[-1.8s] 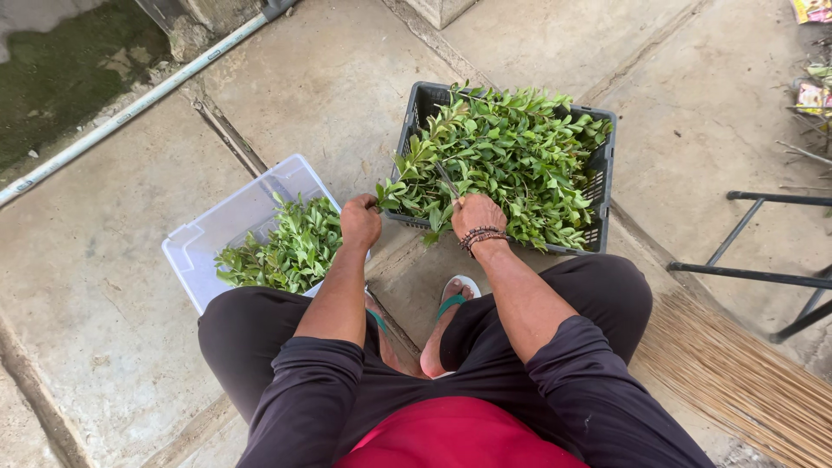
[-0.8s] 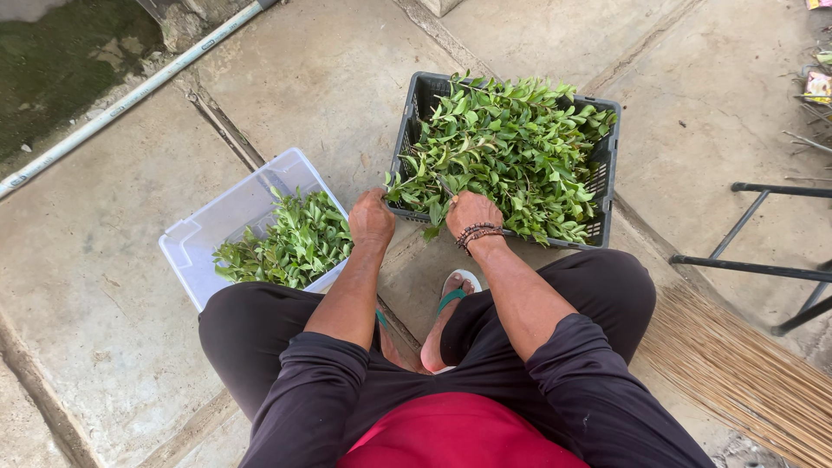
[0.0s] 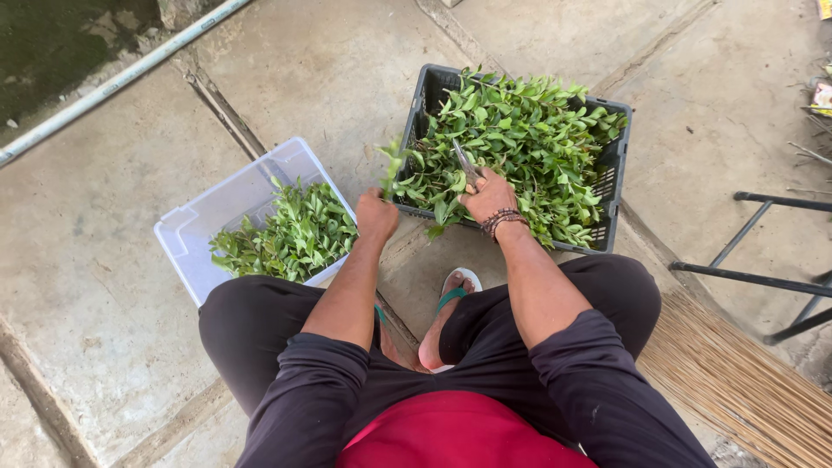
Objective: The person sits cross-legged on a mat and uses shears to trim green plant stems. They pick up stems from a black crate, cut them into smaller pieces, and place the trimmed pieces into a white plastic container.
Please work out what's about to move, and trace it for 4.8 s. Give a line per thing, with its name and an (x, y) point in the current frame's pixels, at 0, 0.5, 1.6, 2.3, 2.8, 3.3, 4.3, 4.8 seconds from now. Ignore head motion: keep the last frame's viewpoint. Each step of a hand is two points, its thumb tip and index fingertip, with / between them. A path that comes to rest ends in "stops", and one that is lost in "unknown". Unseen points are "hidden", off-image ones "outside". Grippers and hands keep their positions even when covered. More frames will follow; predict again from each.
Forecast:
metal shears with orange handles: (467, 165) (474, 165) (426, 157) (482, 150) (469, 120) (481, 132) (508, 161) (476, 180)
leafy green sprigs: (391, 166) hidden (290, 145) (299, 218) hidden hidden hidden hidden
bunch of leafy green sprigs: hidden hidden hidden hidden hidden hidden (483, 159) (476, 140)
left hand: (384, 202)/(387, 193) (442, 226)/(444, 226) (315, 184)/(316, 177) (317, 238)/(280, 249) (421, 175)/(402, 154) (414, 164)/(396, 146) (415, 192)/(421, 180) (394, 184)/(397, 173)
right hand: (459, 197)/(473, 175) (464, 186)/(473, 188) (420, 180)/(409, 173) (468, 165)/(468, 168) (482, 136)/(478, 130) (460, 156)/(461, 153) (491, 173)/(495, 187) (475, 195)/(481, 204)

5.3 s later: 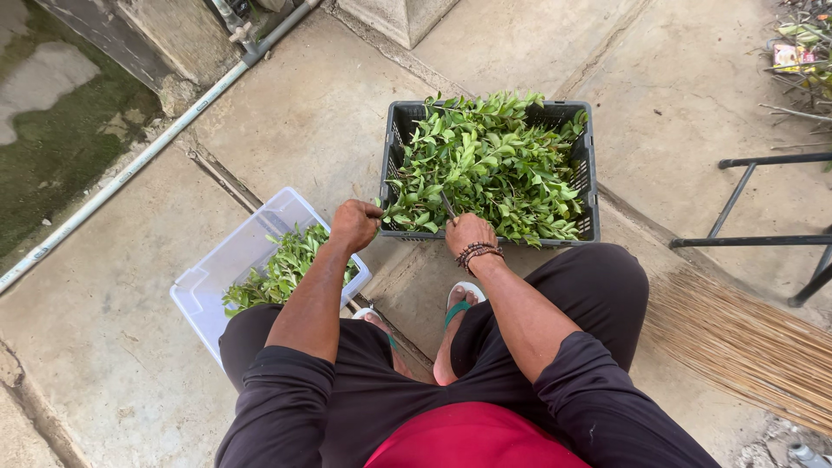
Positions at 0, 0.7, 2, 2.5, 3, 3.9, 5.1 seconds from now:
metal shears with orange handles: (450, 211) (454, 191) (434, 192) (428, 182) (434, 156) (403, 103) hidden
bunch of leafy green sprigs: (435, 185) (379, 175) (343, 147) (345, 147) (338, 132) (323, 104) (284, 204)
left hand: (378, 221)/(383, 212) (362, 212)/(363, 206) (350, 189)/(351, 185) (355, 189)/(354, 187) (351, 177)/(351, 169) (333, 152)/(334, 148) (306, 233)/(305, 228)
right hand: (449, 221)/(457, 230) (435, 214)/(448, 205) (423, 212)/(421, 195) (419, 202)/(423, 207) (427, 190)/(432, 174) (396, 115)/(403, 113) (529, 211)/(531, 215)

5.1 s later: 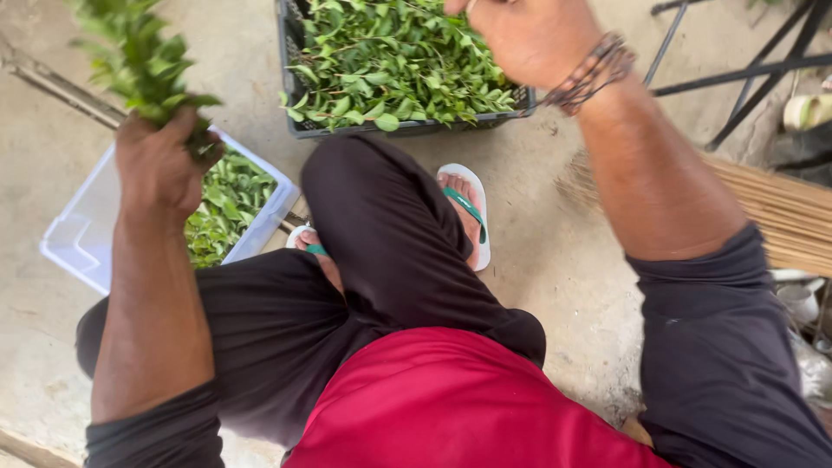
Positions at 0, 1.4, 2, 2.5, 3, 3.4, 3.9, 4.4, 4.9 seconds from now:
metal shears with orange handles: hidden hidden (345, 18) (339, 16) outside (332, 46) outside outside outside
bunch of leafy green sprigs: (140, 62) (176, 237) hidden hidden hidden hidden hidden hidden hidden
long leafy green stem: hidden hidden hidden hidden outside (318, 65) (303, 8) outside outside
left hand: (189, 106)/(186, 100) (188, 236)/(190, 244) (239, 225)/(224, 258) (161, 158)/(137, 156) outside/(328, 13) (356, 16)/(377, 35) (281, 76)/(291, 62) (303, 29)/(305, 10) (328, 37)/(332, 21)
right hand: (477, 12)/(480, 20) outside (360, 57)/(363, 38) (355, 52)/(363, 35) outside (328, 50)/(312, 24) outside outside outside

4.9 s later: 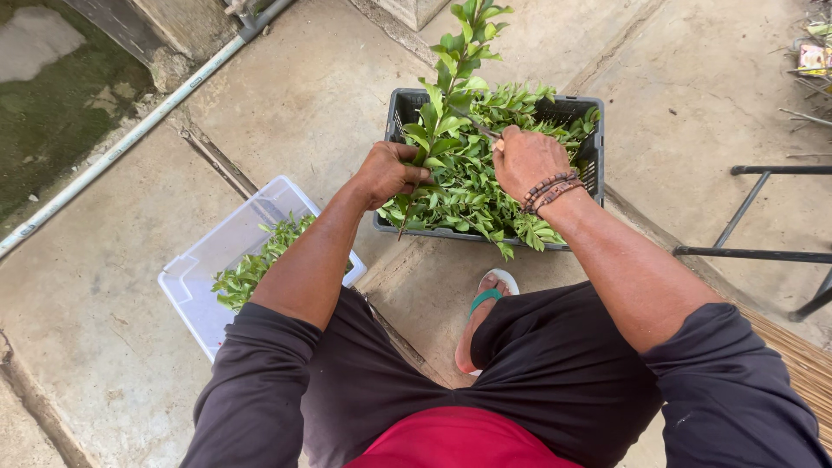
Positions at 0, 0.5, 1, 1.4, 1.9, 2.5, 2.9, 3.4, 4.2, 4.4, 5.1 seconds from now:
metal shears with orange handles: (486, 133) (485, 135) (498, 141) (498, 142) (501, 146) (499, 143) (471, 166) (470, 157) (459, 176) (465, 173) (537, 101)
long leafy green stem: (446, 104) (454, 102) (463, 118) (466, 118) (459, 136) (437, 160) (430, 133) (430, 114) (434, 135) (429, 133) (439, 175)
left hand: (426, 175)/(432, 161) (430, 176)/(434, 160) (433, 198)/(436, 192) (429, 195)/(432, 190) (430, 198)/(433, 192) (422, 197)/(425, 190) (423, 172)/(411, 132) (423, 161)/(412, 123) (440, 188)/(450, 134) (435, 186)/(442, 130) (443, 184)/(447, 134)
right hand: (498, 150)/(512, 148) (496, 148)/(510, 148) (506, 152)/(520, 152) (509, 156)/(518, 159) (509, 158)/(520, 164) (509, 163)/(527, 171) (486, 178)/(501, 184) (485, 170)/(498, 170) (474, 187)/(492, 190) (480, 180)/(500, 188) (505, 143)/(512, 141)

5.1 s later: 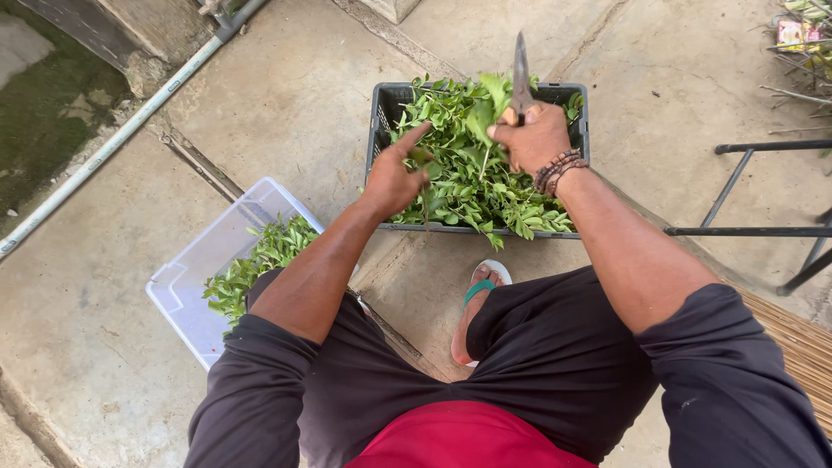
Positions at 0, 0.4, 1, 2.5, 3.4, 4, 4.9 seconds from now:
metal shears with orange handles: (520, 88) (452, 136) (465, 83) (472, 112) (480, 137) hidden hidden
long leafy green stem: (425, 169) (434, 159) (371, 158) (211, 284) hidden hidden hidden
left hand: (430, 178)/(431, 127) (435, 165)/(442, 159) (374, 160)/(376, 149) (227, 287)/(214, 285) (238, 293)/(174, 292) (382, 198)/(369, 182) (237, 192)/(235, 187)
right hand: (491, 133)/(498, 131) (440, 183)/(450, 177) (458, 122)/(480, 111) (464, 135)/(474, 129) (487, 158)/(497, 142) (453, 195)/(454, 187) (455, 207)/(459, 203)

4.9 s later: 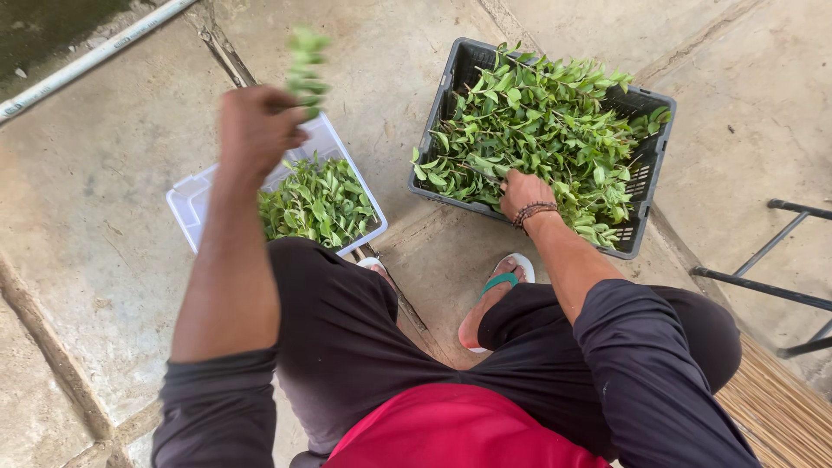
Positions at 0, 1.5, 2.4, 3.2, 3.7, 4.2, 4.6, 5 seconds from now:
metal shears with orange handles: hidden (494, 131) (615, 125) (539, 76) (534, 86) (628, 79) (546, 139) (523, 158)
short leafy green sprig: (306, 75) hidden (211, 104) (251, 234) hidden hidden hidden hidden
slender leafy green stem: hidden hidden hidden (588, 79) (512, 104) (510, 90) (499, 71) (508, 106)
left hand: (302, 118)/(300, 112) (449, 145)/(435, 146) (262, 174)/(250, 166) (270, 258)/(253, 271) (389, 134)/(378, 109) (475, 164)/(476, 147) (469, 148)/(467, 133) (463, 163)/(463, 146)
right hand: (506, 189)/(510, 186) (486, 126)/(495, 120) (579, 129)/(585, 130) (548, 93)/(556, 71) (546, 93)/(531, 58) (610, 106)/(619, 88) (555, 155)/(571, 153) (541, 176)/(549, 182)

